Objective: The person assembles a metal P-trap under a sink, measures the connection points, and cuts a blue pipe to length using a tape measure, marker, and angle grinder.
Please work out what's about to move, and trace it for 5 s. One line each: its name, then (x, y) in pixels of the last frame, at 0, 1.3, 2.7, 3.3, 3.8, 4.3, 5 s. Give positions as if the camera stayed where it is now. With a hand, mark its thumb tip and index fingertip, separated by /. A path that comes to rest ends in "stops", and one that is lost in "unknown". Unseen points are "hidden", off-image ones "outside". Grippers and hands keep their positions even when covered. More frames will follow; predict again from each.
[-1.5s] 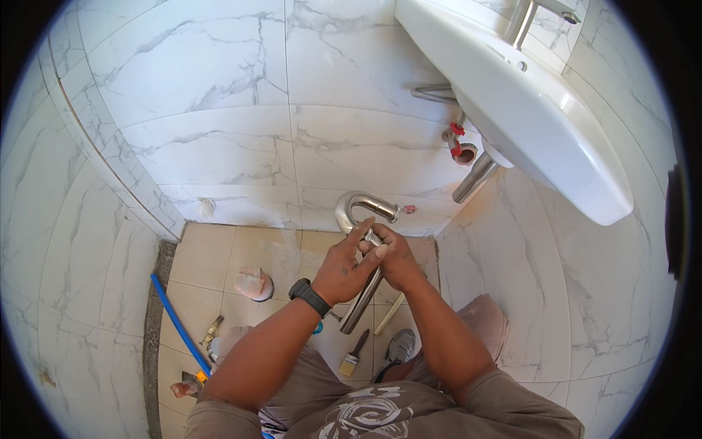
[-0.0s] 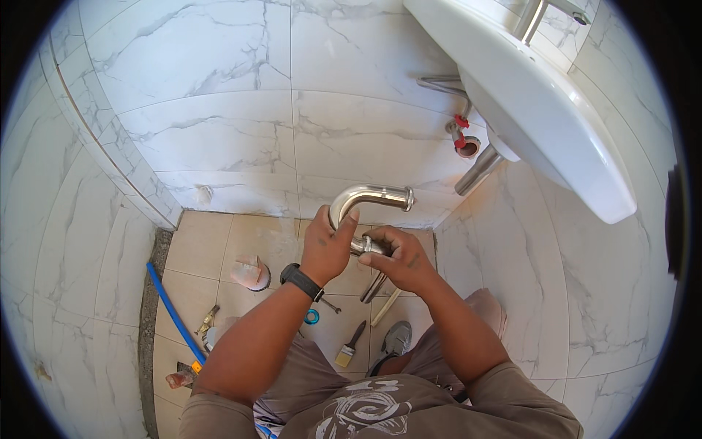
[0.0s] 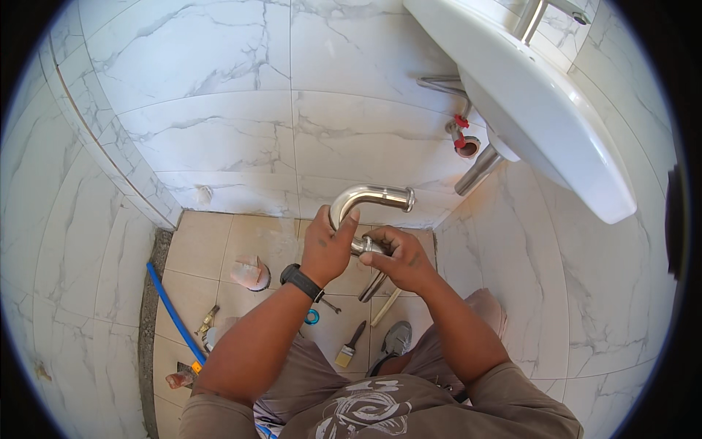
chrome metal P-trap: (353, 233) (365, 239) (382, 225) (480, 242) (473, 220) (468, 213) (454, 202)
left hand: (358, 212)/(344, 221) (370, 218)/(354, 219) (381, 245)/(367, 229) (367, 276)/(364, 251) (351, 274)/(346, 255) (373, 287)/(370, 269) (473, 217)/(448, 204)
right hand: (361, 259)/(369, 245) (368, 246)/(366, 251) (398, 239)/(393, 224) (473, 273)/(480, 265) (465, 254)/(476, 247) (460, 246)/(470, 239) (444, 214)/(455, 206)

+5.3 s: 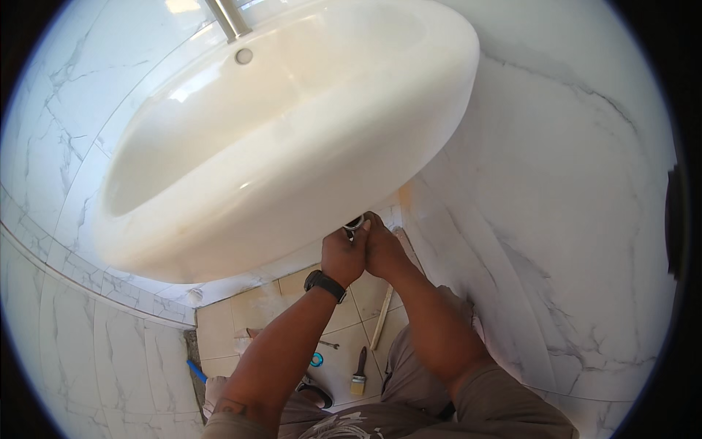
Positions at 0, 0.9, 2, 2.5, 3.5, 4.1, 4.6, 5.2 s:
chrome metal P-trap: (353, 226) hidden hidden hidden (360, 201) (362, 201) (360, 200) (351, 204)
left hand: (369, 223)/(354, 220) (349, 232)/(333, 224) (362, 225)/(347, 218) (358, 223)/(345, 214) (352, 221)/(345, 217) (351, 220)/(349, 219) (353, 222)/(348, 217) (346, 279)/(333, 261)
right hand: (353, 240)/(361, 213) (343, 251)/(349, 218) (347, 238)/(364, 204) stops

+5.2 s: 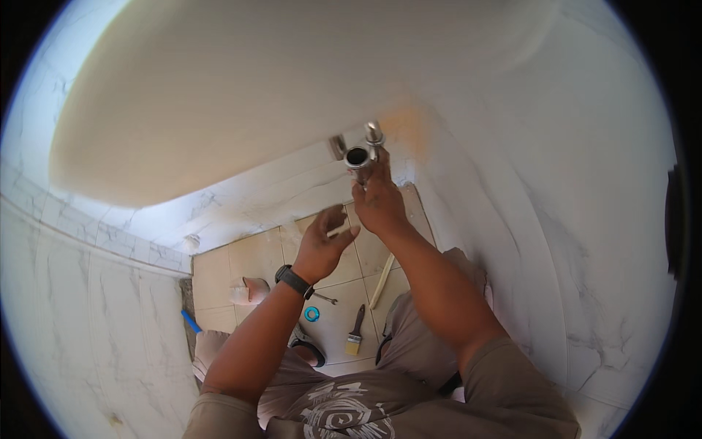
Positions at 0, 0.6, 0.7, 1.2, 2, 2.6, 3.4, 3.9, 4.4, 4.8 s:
yellow and black tape measure: hidden hidden hidden hidden (157, 419) (282, 381) (177, 342) (303, 289) (355, 248) (342, 243)
left hand: (355, 229)/(341, 209) (269, 310)/(261, 285) (253, 309)/(245, 286) (245, 306)/(240, 288) outside (290, 381)/(279, 382) (190, 363)/(162, 333) (282, 286)/(281, 273) (295, 172)/(286, 175) (303, 152)/(295, 158)
right hand: (355, 184)/(371, 162) (372, 173)/(384, 148) (374, 175)/(385, 150) (378, 177)/(400, 153) (404, 244)/(406, 227) (408, 271)/(414, 252) (233, 360)/(242, 302) (296, 295)/(295, 248) (334, 240)/(341, 231) (336, 240)/(342, 220)

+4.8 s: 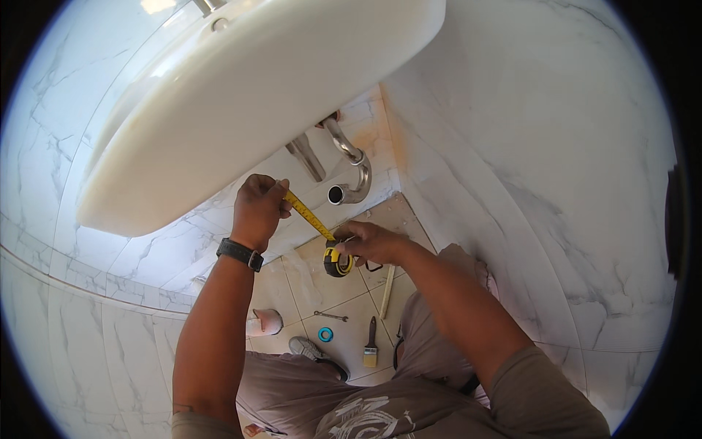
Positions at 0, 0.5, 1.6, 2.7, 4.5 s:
chrome metal P-trap: (359, 164) (359, 164) (352, 160) (354, 162) (342, 180)
yellow and black tape measure: (338, 258) (335, 249) (373, 220) (364, 210) (301, 313)
left hand: (286, 179)/(280, 186) (288, 178)/(280, 185) (341, 186)/(329, 185) (336, 184)/(324, 180) (299, 281)/(284, 254)
right hand: (332, 256)/(336, 238) (324, 265)/(333, 242) (360, 215)/(374, 214) (356, 219)/(359, 196) (367, 273)/(368, 252)

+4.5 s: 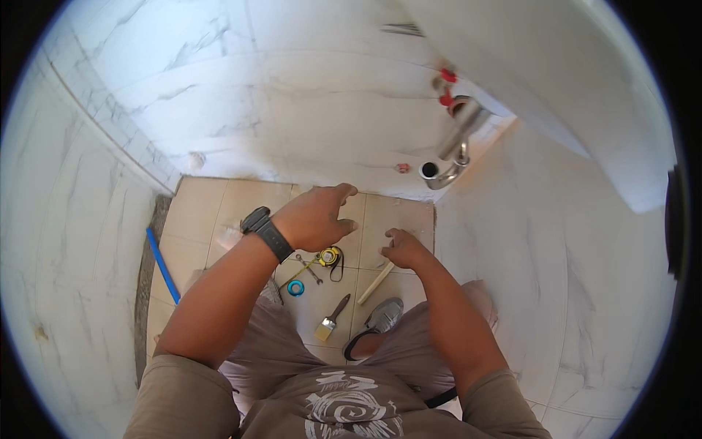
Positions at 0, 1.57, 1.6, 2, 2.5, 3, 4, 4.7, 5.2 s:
chrome metal P-trap: (457, 165) (457, 165) (457, 165) (464, 171) (482, 163) (484, 164) (486, 167) (488, 173) (490, 177)
yellow and black tape measure: (328, 257) (447, 226) (454, 221) (455, 205) (442, 203) (441, 201) stops
left hand: (351, 224)/(346, 188) (384, 221)/(369, 189) (391, 217)/(375, 185) (429, 169)/(416, 165) (435, 163)/(419, 153) (437, 168)/(422, 158) (435, 163)/(421, 154) (435, 169)/(421, 159) (432, 175)/(420, 166)
right hand: (382, 252)/(390, 233) (431, 232)/(436, 211) (437, 225)/(442, 206) (438, 213)/(446, 200) (430, 213)/(436, 196) (428, 212)/(434, 195) (425, 207)/(432, 189) (431, 209)/(436, 191) (433, 208)/(437, 188)

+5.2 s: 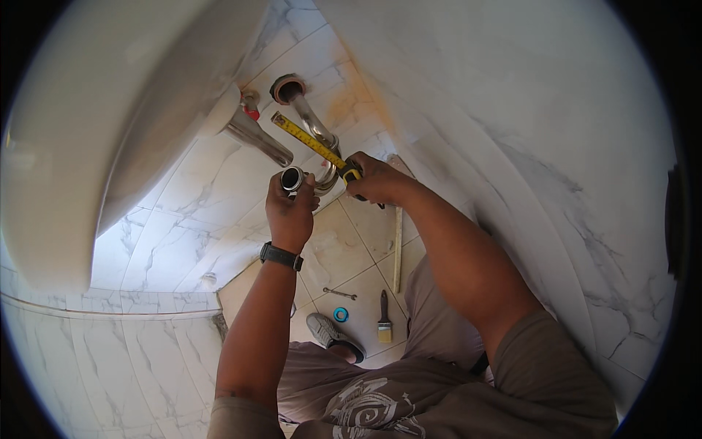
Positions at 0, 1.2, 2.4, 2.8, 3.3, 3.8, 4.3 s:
yellow and black tape measure: (351, 173) (349, 180) (345, 185) stops
right hand: (352, 191)/(353, 164) (351, 197)/(351, 175) (348, 203)/(348, 183) stops

